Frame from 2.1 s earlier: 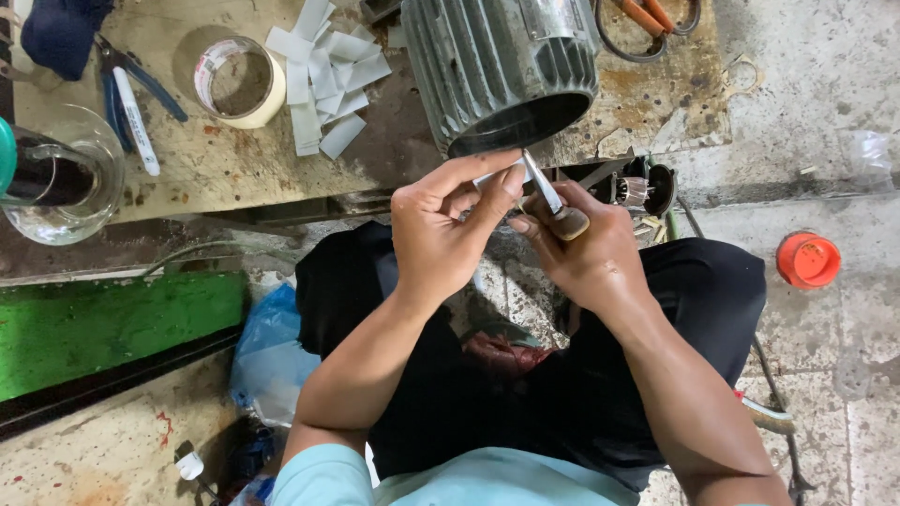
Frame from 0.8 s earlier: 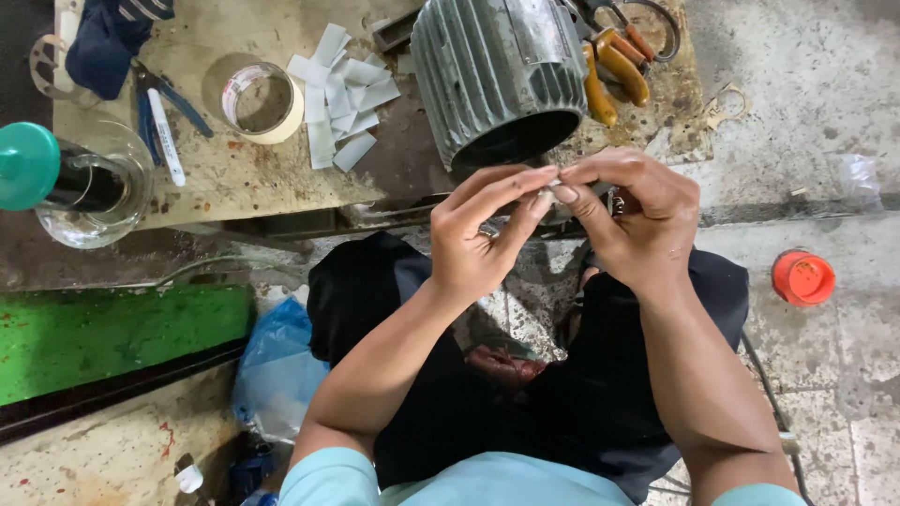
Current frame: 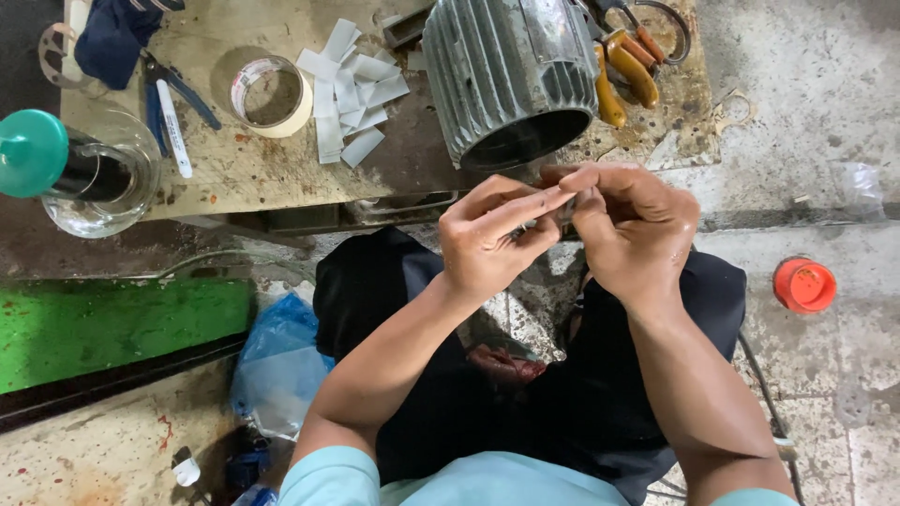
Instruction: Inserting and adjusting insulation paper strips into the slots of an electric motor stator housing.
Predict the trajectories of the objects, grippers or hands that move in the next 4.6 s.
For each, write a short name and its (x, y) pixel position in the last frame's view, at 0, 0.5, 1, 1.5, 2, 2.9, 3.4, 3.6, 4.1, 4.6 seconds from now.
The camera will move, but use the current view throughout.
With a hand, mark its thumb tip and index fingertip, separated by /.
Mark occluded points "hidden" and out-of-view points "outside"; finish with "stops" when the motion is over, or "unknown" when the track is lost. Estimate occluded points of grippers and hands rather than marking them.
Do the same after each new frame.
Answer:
grey finned motor stator housing: (509, 79) (509, 79) (509, 79) (509, 79) (509, 79) (509, 79) (523, 54) (520, 63) (517, 66) (521, 74)
white insulation paper strip: (560, 207) (560, 177) (557, 185) (570, 187) (559, 175) (555, 176) (529, 116) hidden hidden hidden
left hand: (544, 208)/(565, 195) (547, 192)/(535, 173) (555, 195)/(553, 177) (556, 188)/(570, 168) (556, 185)/(558, 158) (523, 176)/(532, 162) (507, 131)/(439, 0) (508, 131)/(434, 5) (511, 141)/(434, 27) (516, 140)/(440, 32)
right hand: (583, 182)/(571, 184) (583, 174)/(585, 165) (566, 186)/(573, 178) (586, 174)/(583, 167) (574, 170)/(569, 156) (553, 186)/(565, 169) (545, 123)/(542, 111) (542, 115)/(540, 110) (545, 115)/(554, 123) (545, 122)/(552, 124)

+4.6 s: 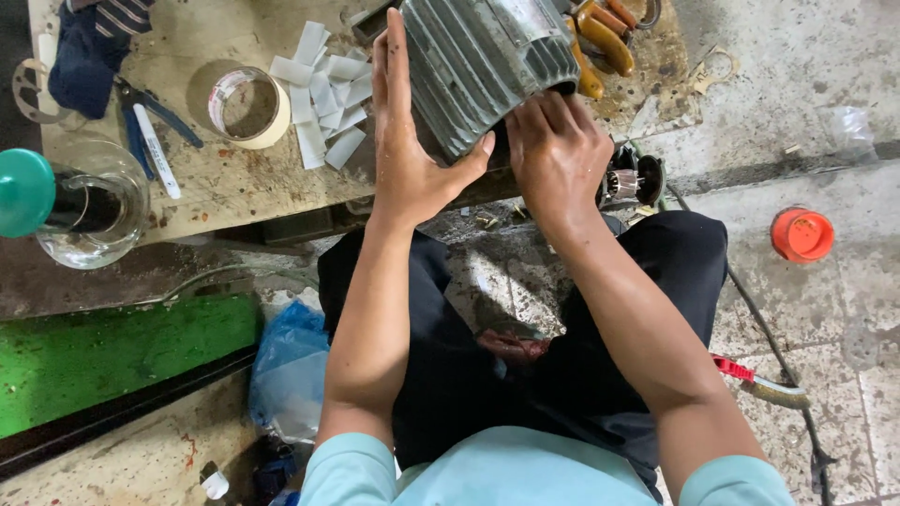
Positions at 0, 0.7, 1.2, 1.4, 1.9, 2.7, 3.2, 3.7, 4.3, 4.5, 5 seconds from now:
yellow-handled long-nose pliers: (588, 39) (588, 39) (588, 39) (588, 39) (588, 39) (588, 39) (579, 24) (673, 102) (596, 181) (598, 177) (574, 203)
grey finned motor stator housing: (485, 63) (481, 58) (481, 61) (481, 61) (486, 55) (460, 75) stops
white insulation paper strip: hidden hidden hidden hidden hidden hidden (352, 61) (471, 144) (531, 192) (528, 189) (520, 194)
left hand: (492, 129)/(400, 31) (484, 136)/(395, 26) (479, 136)/(393, 31) (479, 137)/(393, 27) (471, 140)/(392, 25) (372, 113)/(344, 78) (327, 62)/(331, 50) (478, 150)/(458, 139) (532, 207)/(532, 183) (516, 195)/(512, 173) (513, 193)/(515, 185)
right hand: (520, 108)/(526, 109) (502, 117)/(519, 100) (515, 113)/(515, 108) (515, 111)/(519, 101) (511, 168)/(525, 97) (598, 59)/(615, 8) (576, 47)/(588, 11) (618, 150)/(660, 21) (542, 190)/(566, 204) (548, 188)/(557, 212) (528, 204)/(551, 219)

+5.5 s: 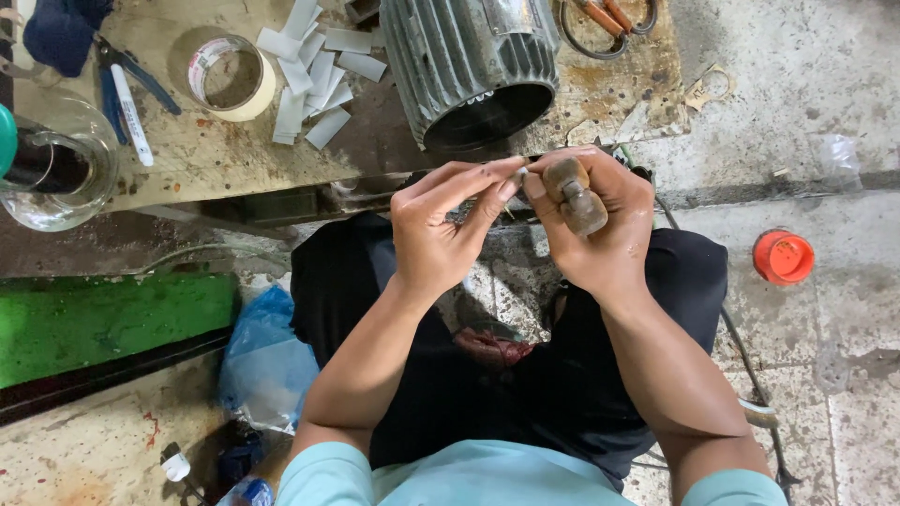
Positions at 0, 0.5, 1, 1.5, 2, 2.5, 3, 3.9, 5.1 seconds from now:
yellow-handled long-nose pliers: (575, 197) (572, 188) (559, 198) (566, 191) (554, 195) (579, 194) (552, 198) (533, 205) (583, 187)
white insulation paper strip: (519, 176) (513, 170) (517, 166) (501, 175) (489, 169) (505, 183) (502, 191) (484, 165) (516, 174)
left hand: (513, 181)/(519, 165) (511, 168)/(511, 159) (505, 159)/(510, 156) (516, 183)/(514, 166) (501, 175)/(499, 151) (520, 192)/(521, 172) (493, 176)/(504, 169) (488, 167)/(484, 144) (516, 188)/(515, 167)
right hand: (531, 175)/(537, 186) (519, 179)/(522, 179) (524, 179)/(525, 173) (529, 176)/(532, 177) (518, 212)/(508, 195) (531, 185)/(536, 181) (511, 215)/(531, 216) (512, 228)/(500, 200) (524, 186)/(539, 184)

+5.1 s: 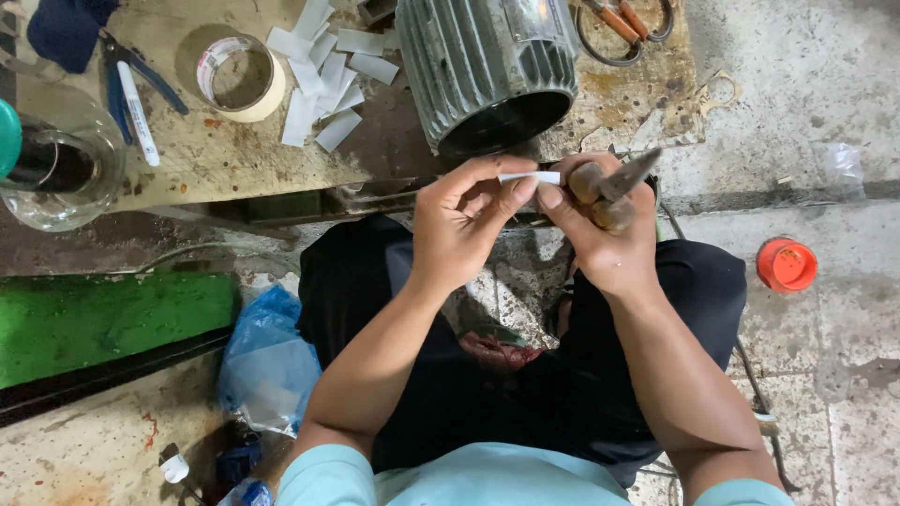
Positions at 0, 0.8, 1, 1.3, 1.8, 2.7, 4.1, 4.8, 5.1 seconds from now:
yellow-handled long-nose pliers: (602, 193) (606, 203) (602, 201) (604, 195) (589, 195) (582, 199) (556, 180) (606, 50) (606, 50)
white insulation paper strip: (530, 177) (542, 182) (542, 179) (540, 180) (540, 174) (527, 186) (514, 158) (503, 194) (540, 173)
left hand: (530, 191)/(530, 169) (534, 188)/(538, 173) (531, 190)/(536, 178) (541, 188)/(548, 174) (533, 178)/(537, 168) (517, 174)/(530, 172) (506, 164)/(505, 137) (498, 178)/(507, 134) (512, 175)/(522, 140)
right hand: (538, 190)/(553, 187) (545, 194)/(571, 221) (548, 181)/(572, 211) (555, 171)/(559, 179) (544, 184)/(556, 190) (530, 195)/(545, 208) (519, 199)/(530, 146) (513, 198)/(503, 186) (545, 166)/(548, 153)

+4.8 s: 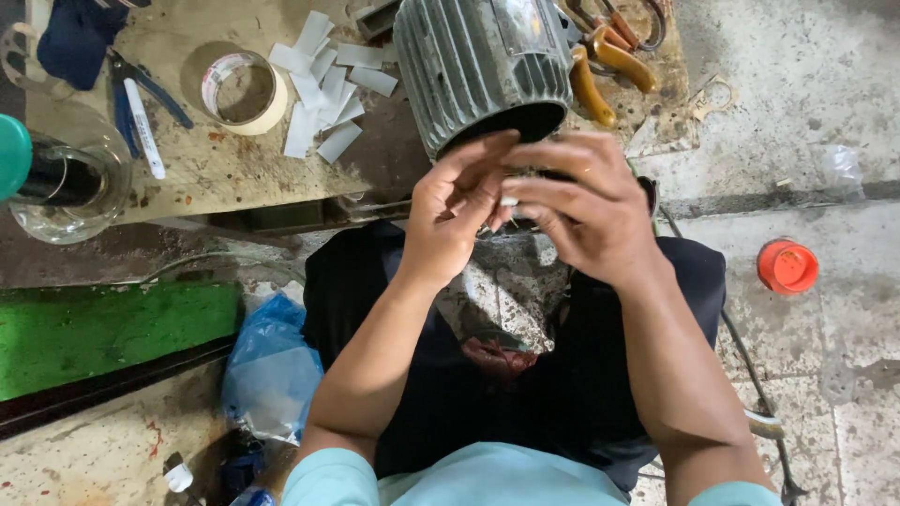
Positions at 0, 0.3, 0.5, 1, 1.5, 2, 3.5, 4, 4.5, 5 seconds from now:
grey finned motor stator housing: (482, 73) (482, 73) (482, 73) (482, 73) (482, 73) (482, 73) (482, 73) (482, 73) (486, 60) (501, 50)
white insulation paper strip: (508, 201) (543, 180) (539, 186) (541, 188) (522, 169) (546, 171) (531, 181) (528, 181) (517, 119) hidden
left hand: (502, 186)/(511, 142) (516, 182)/(525, 148) (534, 188)/(535, 162) (540, 191)/(535, 173) (514, 178)/(495, 129) (533, 181)/(526, 141) (521, 178)/(510, 146) (518, 184)/(509, 161) (478, 127)/(399, 2) (531, 121)/outside
right hand: (517, 205)/(508, 193) (548, 173)/(551, 161) (544, 179)/(553, 167) (550, 173)/(549, 163) (542, 176)/(533, 137) (566, 159)/(556, 147) (514, 188)/(521, 162) (521, 194)/(529, 169) (532, 130)/(535, 112) (536, 123)/(536, 113)

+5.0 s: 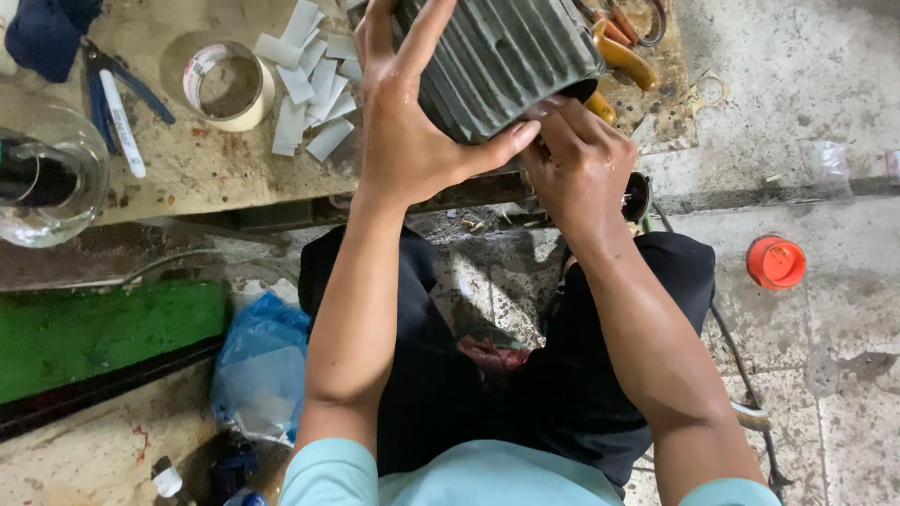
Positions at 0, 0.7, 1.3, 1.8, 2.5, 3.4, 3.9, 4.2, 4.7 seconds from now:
yellow-handled long-nose pliers: (602, 59) (602, 59) (602, 59) (602, 59) (602, 59) (653, 45) (751, 81) (781, 74) (765, 127)
grey finned motor stator housing: (502, 51) (553, 32) (557, 35) (558, 45) (537, 62) (491, 67) stops
left hand: (532, 123)/outside (576, 84)/outside (577, 85)/outside (571, 94)/outside (545, 164)/outside (357, 111)/(350, 95) (325, 70)/(325, 38) (325, 59)/(322, 57) (341, 60)/(321, 55)
right hand: (536, 124)/(537, 115) (569, 111)/(570, 109) (553, 138)/(562, 112) (564, 112)/(567, 96) (585, 114)/(598, 120) (626, 49)/(651, 28) (740, 93)/(739, 49) (704, 91)/(738, 44) (677, 107)/(688, 68)

